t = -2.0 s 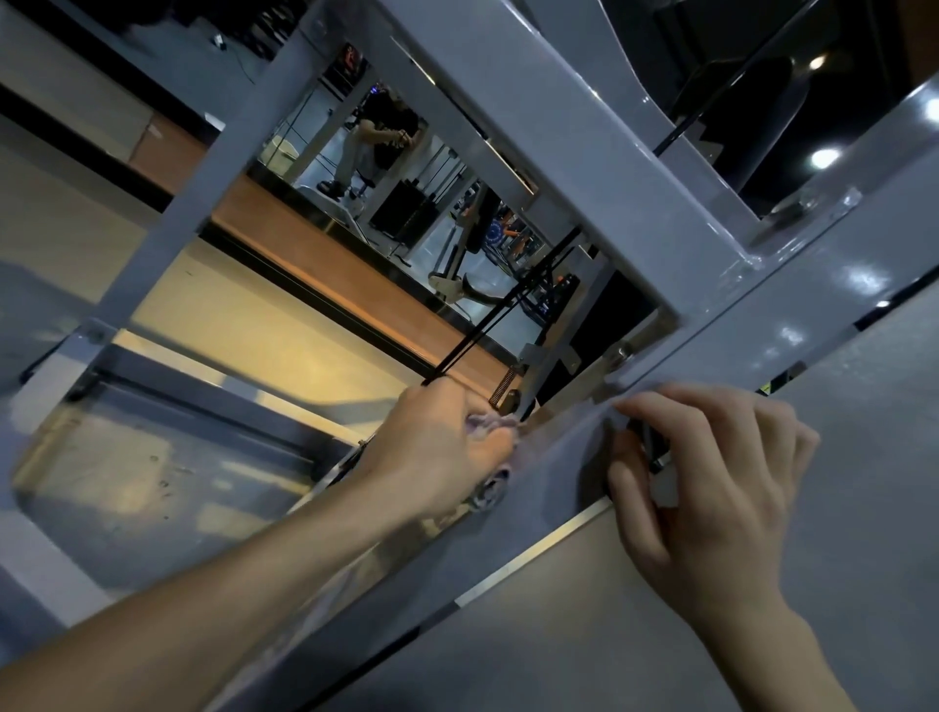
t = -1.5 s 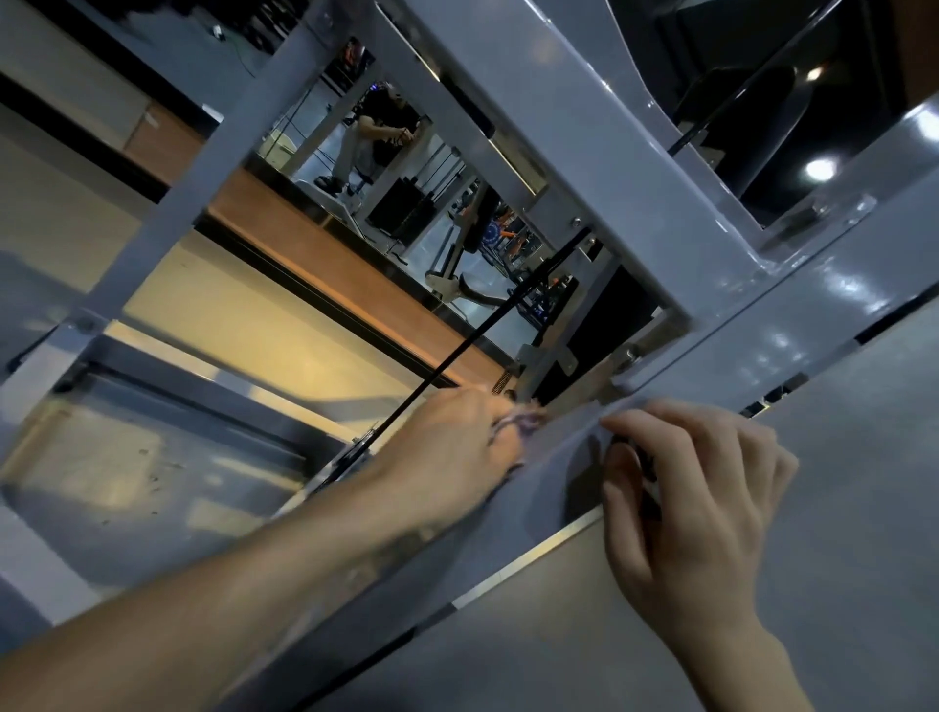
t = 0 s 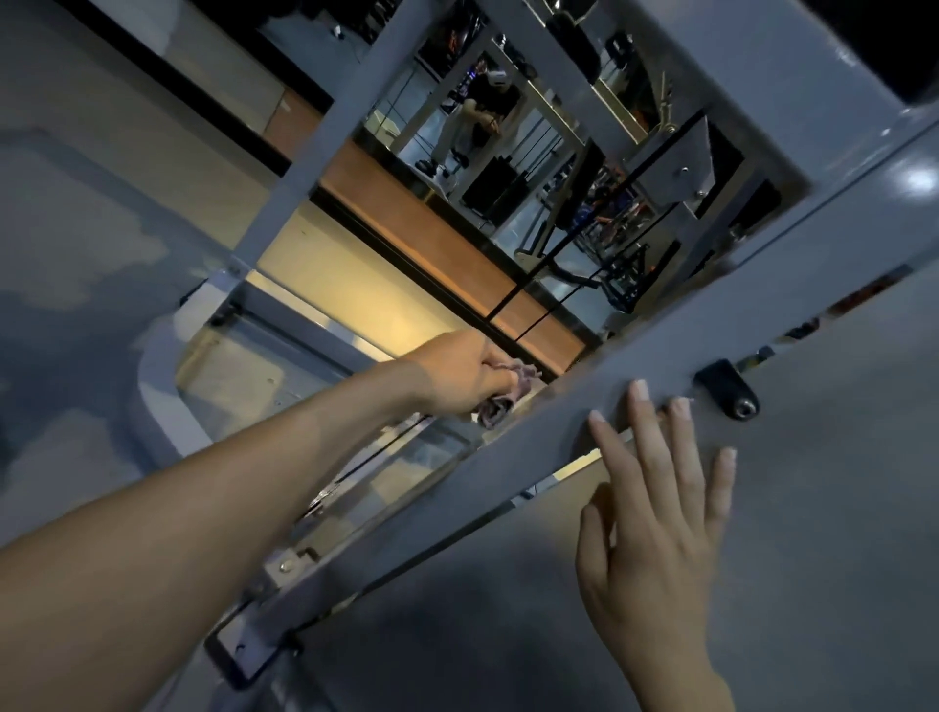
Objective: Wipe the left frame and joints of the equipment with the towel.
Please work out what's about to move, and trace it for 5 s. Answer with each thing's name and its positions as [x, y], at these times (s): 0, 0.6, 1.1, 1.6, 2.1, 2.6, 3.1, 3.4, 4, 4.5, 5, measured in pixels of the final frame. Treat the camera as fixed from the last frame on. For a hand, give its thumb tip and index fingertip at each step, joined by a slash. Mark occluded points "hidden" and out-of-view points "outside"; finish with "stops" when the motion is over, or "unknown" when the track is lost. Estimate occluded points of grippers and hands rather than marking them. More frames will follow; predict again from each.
small purple towel: [506, 393] [545, 367] [581, 358] [534, 395] [509, 420] [489, 428] [531, 367] [610, 321] [513, 393] [485, 413] [465, 433]
left hand: [515, 376]/[496, 402] [565, 384]/[566, 374] [582, 361]/[593, 378] [546, 402]/[567, 374] [538, 422]/[540, 397] [504, 430]/[512, 420] [544, 371]/[557, 366] [596, 334]/[620, 334] [518, 399]/[515, 415] [492, 418]/[480, 436] [465, 439]/[455, 453]
right hand: [609, 498]/[604, 408] [552, 494]/[579, 419] [546, 483]/[575, 418] [542, 488]/[580, 418] [544, 512]/[569, 425] [536, 518]/[563, 429] [532, 514]/[561, 429] [530, 512]/[561, 430] [526, 514]/[558, 432] [523, 512]/[563, 433] [517, 515]/[555, 434]

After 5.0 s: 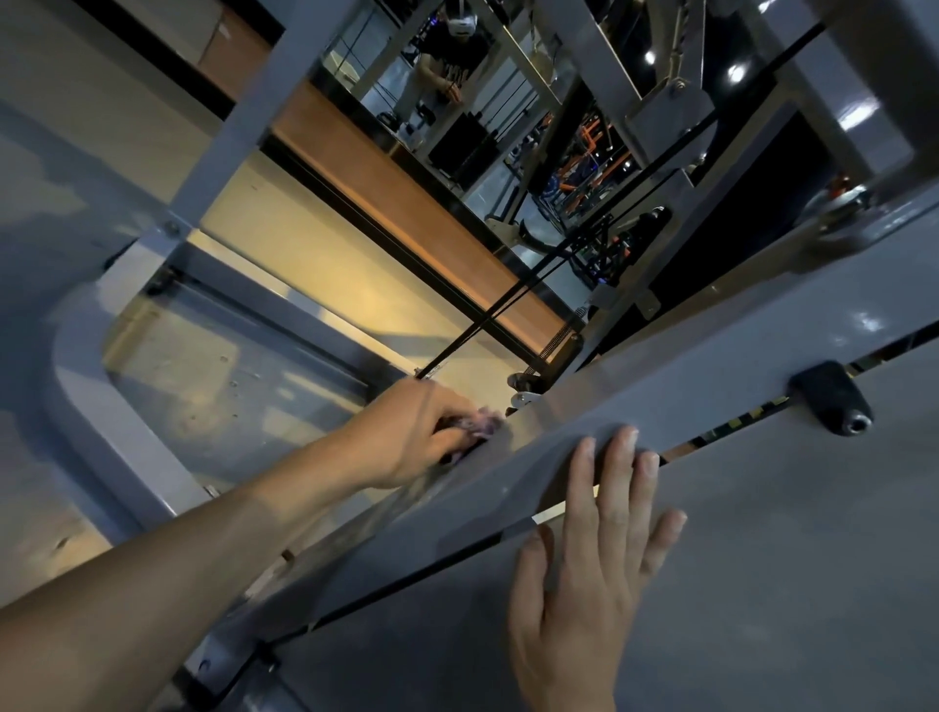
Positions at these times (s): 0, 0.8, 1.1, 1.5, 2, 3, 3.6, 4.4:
small purple towel: [472, 430] [462, 440] [471, 434] [420, 464] [443, 464] [407, 493] [400, 503] [449, 480]
left hand: [473, 437]/[461, 454] [470, 440]/[467, 457] [473, 436]/[475, 451] [422, 465]/[433, 463] [440, 458]/[464, 437] [396, 486]/[428, 473] [383, 510]/[421, 489] [415, 529]/[448, 472]
right hand: [549, 534]/[599, 440] [546, 536]/[588, 443] [541, 540]/[586, 446] [535, 542]/[572, 448] [532, 544]/[569, 450] [524, 540]/[568, 447] [523, 538]/[567, 448] [515, 541]/[565, 445]

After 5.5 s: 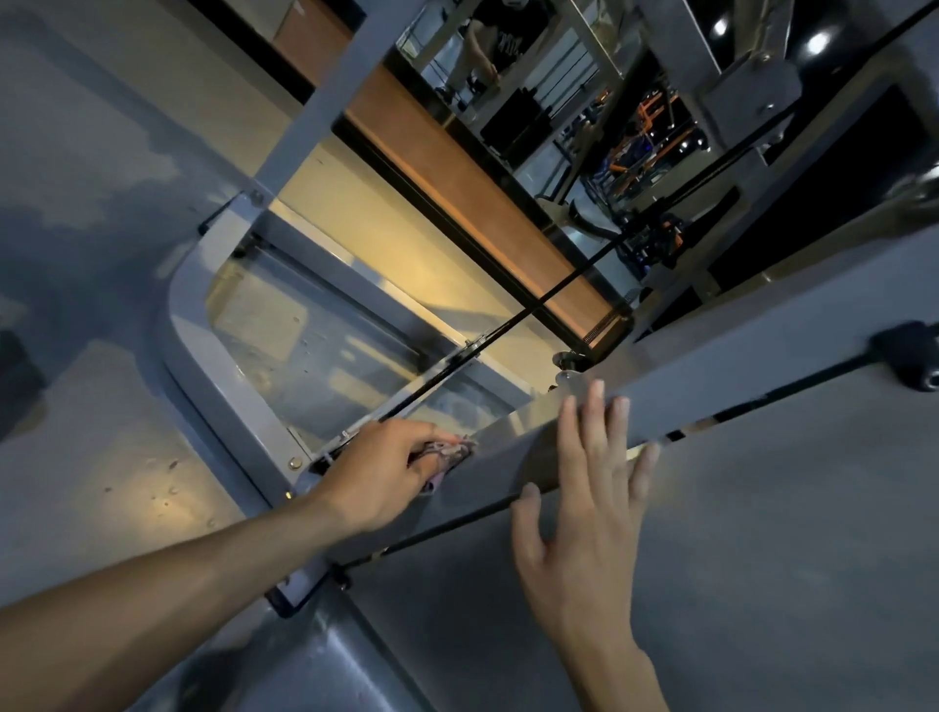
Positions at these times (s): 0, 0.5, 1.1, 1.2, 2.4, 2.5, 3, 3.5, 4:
small purple towel: [445, 458] [539, 387] [546, 389] [560, 379] [398, 470] [398, 471] [383, 479] [378, 483] [432, 454]
left hand: [440, 454]/[462, 437] [538, 389]/[558, 371] [531, 390]/[552, 377] [542, 384]/[565, 370] [391, 474]/[411, 463] [394, 470]/[415, 459] [383, 479]/[397, 470] [375, 486]/[391, 475] [426, 455]/[444, 446]
right hand: [532, 486]/[570, 395] [459, 493]/[443, 478] [450, 490]/[437, 463] [451, 492]/[437, 468] [311, 592]/[301, 566] [302, 602]/[297, 573] [312, 593]/[305, 558] [328, 592]/[322, 556] [339, 589]/[333, 555]

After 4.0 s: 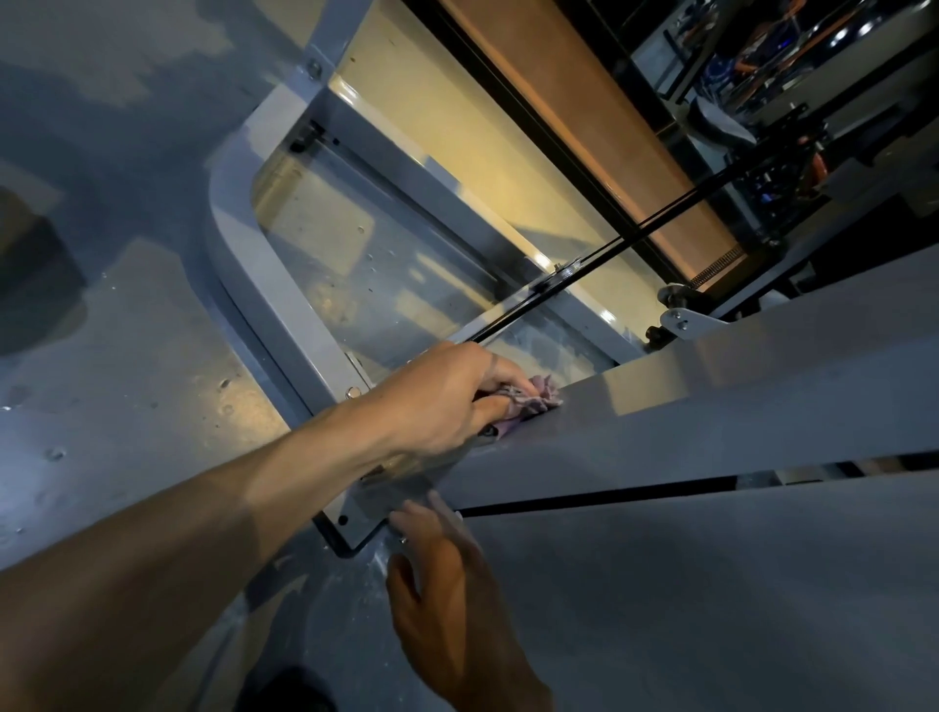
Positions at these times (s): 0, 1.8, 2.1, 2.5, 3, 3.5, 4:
small purple towel: [525, 402] [430, 454] [485, 440] [414, 459] [390, 455] [349, 458] [338, 487]
left hand: [517, 403]/[543, 392] [408, 467]/[436, 437] [443, 447]/[474, 423] [388, 473]/[417, 449] [369, 456]/[392, 447] [350, 443]/[359, 447] [342, 461]/[336, 498]

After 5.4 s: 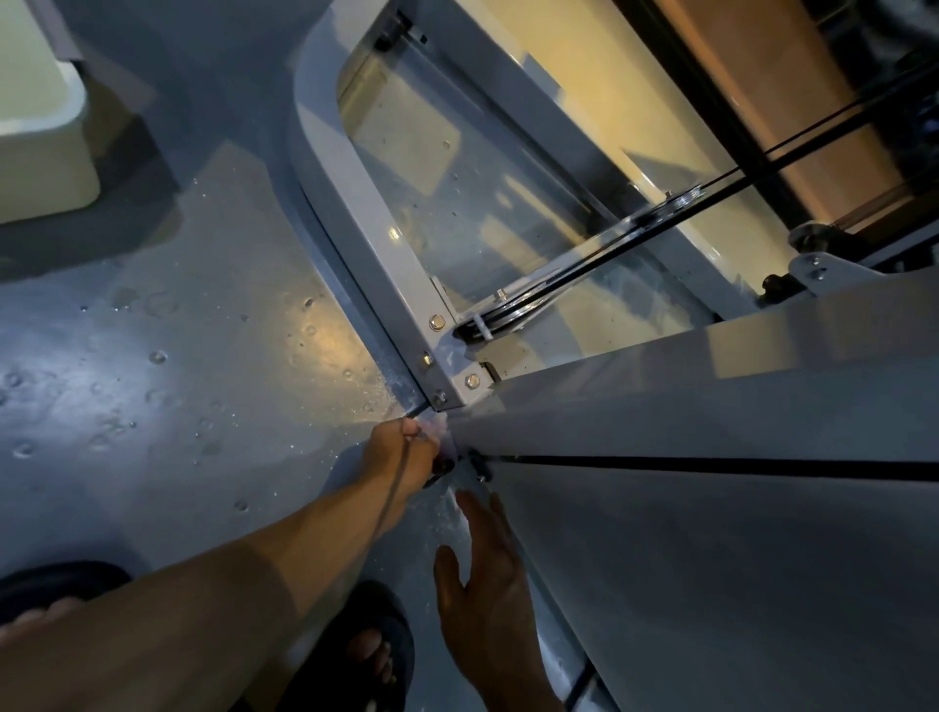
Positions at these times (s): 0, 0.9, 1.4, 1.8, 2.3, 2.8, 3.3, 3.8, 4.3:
small purple towel: [434, 435] [441, 427] [491, 390] [526, 373] [393, 458] [440, 492] [409, 444] [389, 415] [368, 482]
left hand: [422, 469]/[419, 461] [441, 404]/[442, 404] [469, 391]/[493, 378] [520, 360]/[530, 365] [376, 445]/[394, 449] [378, 456]/[396, 458] [364, 457]/[384, 456] [342, 451]/[369, 450] [375, 437]/[376, 487]
right hand: [440, 546]/[458, 485] [442, 534]/[462, 479] [448, 501]/[468, 446] [451, 489]/[469, 438] [420, 515]/[422, 473] [456, 488]/[453, 489] [427, 442]/[407, 449] [395, 412]/[384, 421] [382, 488]/[373, 495]

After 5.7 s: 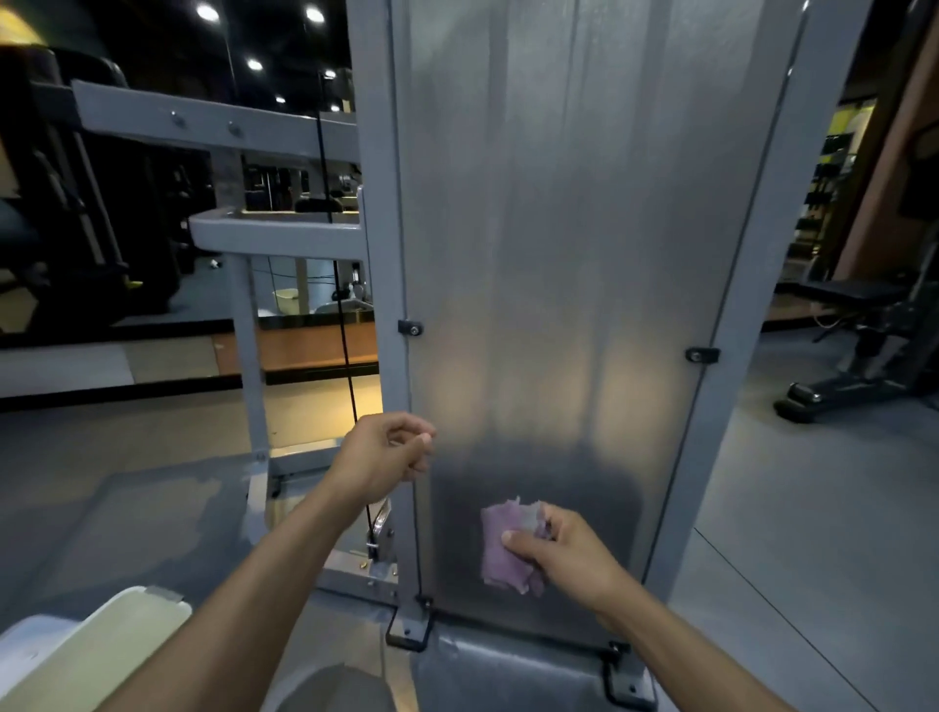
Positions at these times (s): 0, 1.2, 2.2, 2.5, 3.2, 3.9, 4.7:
small purple towel: [512, 546] [436, 475] [451, 444] [490, 336] [515, 451] [803, 599] outside
left hand: [422, 439]/[431, 436] [382, 520]/[396, 513] [396, 461]/[409, 454] [433, 449]/[449, 439] [487, 449]/[503, 441] [626, 509]/[642, 514] [598, 672]/[607, 678]
right hand: [508, 542]/[510, 540] [468, 487]/[439, 469] [469, 441]/[457, 427] [498, 343]/[493, 331] [539, 455]/[517, 430] [810, 588]/[824, 587] outside

